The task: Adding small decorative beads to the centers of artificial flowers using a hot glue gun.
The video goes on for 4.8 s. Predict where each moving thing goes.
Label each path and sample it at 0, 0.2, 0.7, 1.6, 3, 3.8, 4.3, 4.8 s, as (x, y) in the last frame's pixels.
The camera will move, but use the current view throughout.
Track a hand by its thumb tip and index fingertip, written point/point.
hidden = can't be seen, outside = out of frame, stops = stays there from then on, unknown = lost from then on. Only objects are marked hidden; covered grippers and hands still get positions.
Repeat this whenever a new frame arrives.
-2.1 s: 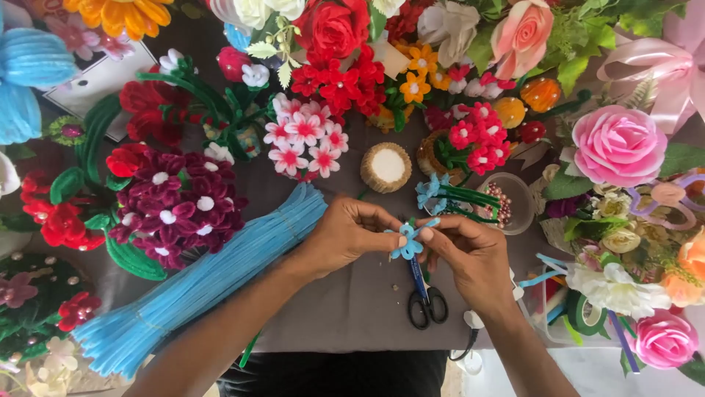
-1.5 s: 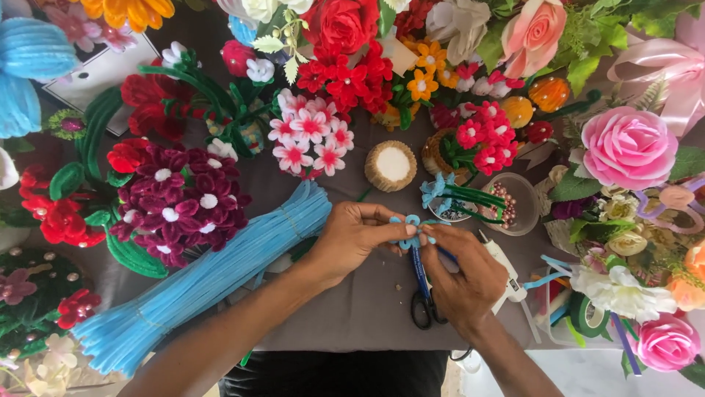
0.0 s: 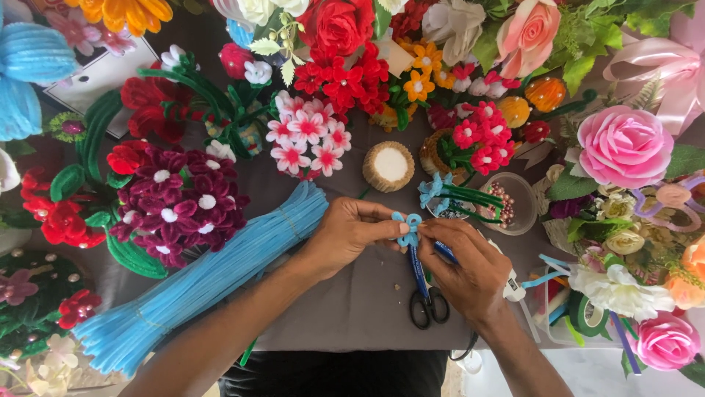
left hand: (409, 228)/(408, 222) (409, 227)/(408, 223) (402, 233)/(404, 232) (403, 239)/(408, 233) (408, 237)/(410, 229) (403, 241)/(407, 213) (407, 235)/(406, 220) (410, 239)/(411, 229)
right hand: (421, 230)/(422, 232) (416, 235)/(420, 229) (421, 241)/(412, 240) (416, 242)/(414, 243) (418, 244)/(418, 240) (414, 233)/(412, 240) (419, 222)/(413, 232) (416, 241)/(413, 221)

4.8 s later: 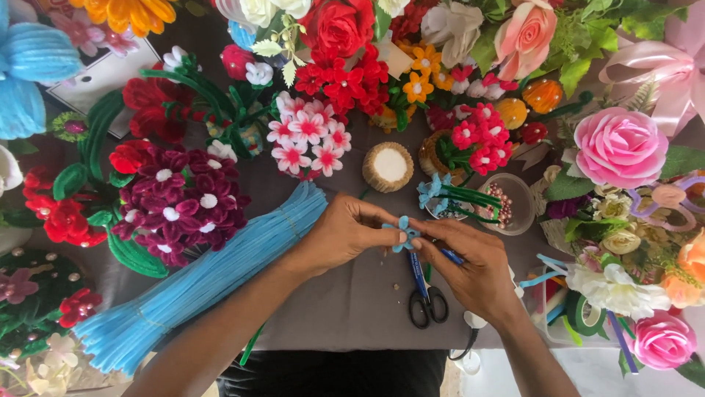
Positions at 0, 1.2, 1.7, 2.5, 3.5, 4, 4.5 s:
left hand: (409, 238)/(410, 228) (399, 245)/(405, 240) (401, 234)/(401, 226) (399, 248)/(401, 241) stops
right hand: (415, 240)/(412, 220) (417, 250)/(411, 238) (419, 234)/(413, 238) (409, 247)/(408, 257) (416, 236)/(414, 240) (412, 249)/(406, 242) (414, 246)/(412, 245)

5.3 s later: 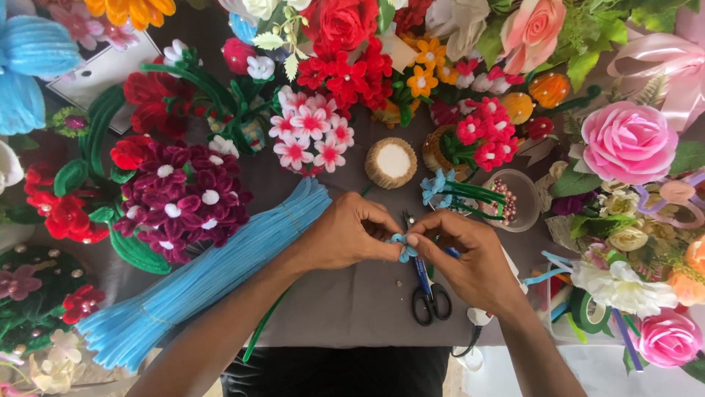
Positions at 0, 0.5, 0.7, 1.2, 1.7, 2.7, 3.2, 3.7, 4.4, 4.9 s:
small blue pipe-cleaner flower with green stem: (404, 245) (406, 230) (406, 232) (407, 236) (408, 231) (405, 242) (403, 245) (408, 238) stops
left hand: (410, 247)/(404, 243) (406, 233)/(408, 230) (406, 236)/(405, 231) (414, 238)/(408, 233) (409, 235)/(412, 222) (407, 243)/(409, 237) (404, 246)/(408, 240) (411, 241)/(415, 233) (405, 237)/(412, 227) (406, 240)/(408, 233)
right hand: (412, 243)/(410, 237) (422, 227)/(418, 235) (421, 231)/(419, 238) (418, 238)/(418, 245) (421, 230)/(415, 231) (419, 252)/(418, 244) (420, 256)/(419, 249) (425, 242)/(419, 243) (416, 242)/(415, 247) (419, 240)/(415, 230)

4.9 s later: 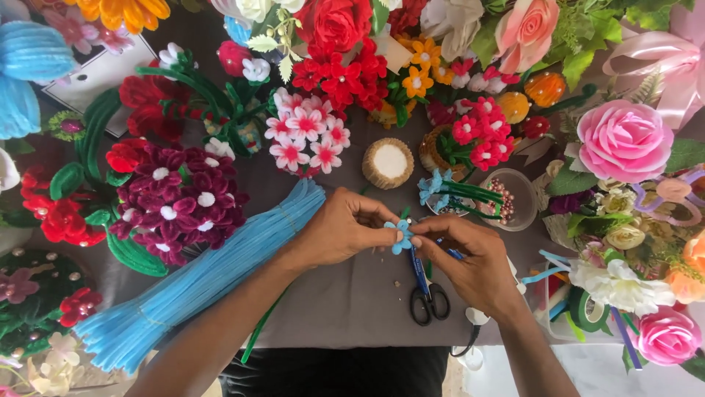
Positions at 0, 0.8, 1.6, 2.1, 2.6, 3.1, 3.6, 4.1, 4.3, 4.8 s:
small blue pipe-cleaner flower with green stem: (400, 236) (397, 244) (405, 234) (405, 236) (399, 240) (397, 237) (401, 234) (401, 234) (399, 224) (408, 221)
left hand: (402, 239)/(404, 232) (403, 243)/(404, 240) (406, 238)/(407, 226) (404, 240)/(410, 226) (400, 240)/(406, 232) (398, 237)/(402, 228) (403, 237)/(405, 225) (399, 234)/(405, 221) (399, 226)/(403, 207) (411, 246)/(415, 209)
right hand: (416, 239)/(411, 230) (417, 249)/(410, 241) (418, 237)/(413, 243) (418, 240)/(416, 238) (416, 246)/(410, 233) (415, 244)/(409, 233) (415, 240)/(412, 231) (413, 233)/(408, 240) (418, 228)/(412, 226) (404, 227)/(403, 225)

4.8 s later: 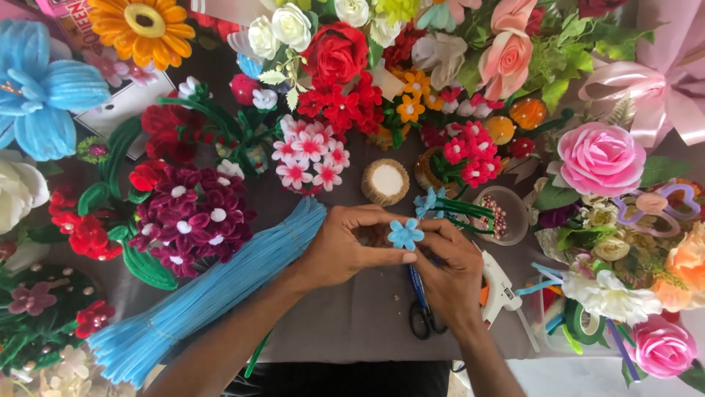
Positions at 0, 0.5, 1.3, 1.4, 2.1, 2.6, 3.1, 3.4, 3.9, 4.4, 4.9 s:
small blue pipe-cleaner flower with green stem: (405, 234) (399, 239) (402, 229) (401, 229) (399, 224) (397, 224) (399, 218) (400, 223) (397, 229) (395, 224) (398, 232)
left hand: (409, 257)/(411, 222) (406, 258)/(408, 238) (396, 229)/(396, 212) (394, 229)/(397, 216) (390, 223)/(395, 213) (390, 222)/(393, 212) (392, 219)/(394, 211) (396, 226)/(399, 214) (395, 229)/(397, 220) (394, 221)/(399, 211) (399, 231)/(406, 221)
right hand: (402, 239)/(400, 238) (396, 246)/(399, 261) (416, 225)/(412, 225) (414, 221)/(409, 223) (413, 224)/(412, 215) (411, 222)/(405, 226) (405, 233)/(406, 227) (408, 231)/(404, 236) (410, 234)/(403, 240) (412, 284)/(416, 272) (473, 335)/(487, 326)

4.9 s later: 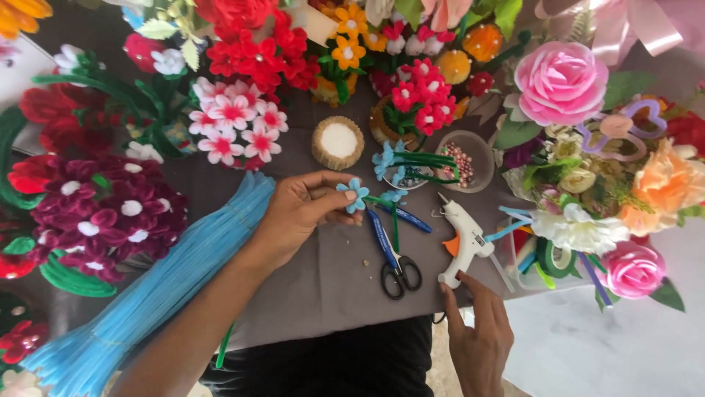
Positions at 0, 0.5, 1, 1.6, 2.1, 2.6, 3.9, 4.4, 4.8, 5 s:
small blue pipe-cleaner flower with green stem: (354, 195) (357, 197) (361, 201) (361, 201) (357, 211) (357, 205) (369, 228) (360, 209) (358, 199) (353, 190)
left hand: (353, 194)/(362, 182) (354, 196)/(364, 194) (356, 201)/(364, 202) (355, 201)/(360, 199) (354, 211)/(360, 206) (354, 208)/(357, 206) (368, 250)/(372, 228) (367, 229)/(364, 215) (367, 213)/(361, 214) (365, 209)/(361, 207)
right hand: (446, 288)/(460, 277) (444, 277)/(462, 263) (373, 212)/(373, 206) (370, 208)/(374, 202) (367, 217)/(368, 210) (366, 210)/(368, 211) (372, 236)/(360, 231) (367, 223)/(363, 219) (366, 215)/(363, 213) (368, 217)/(364, 209)

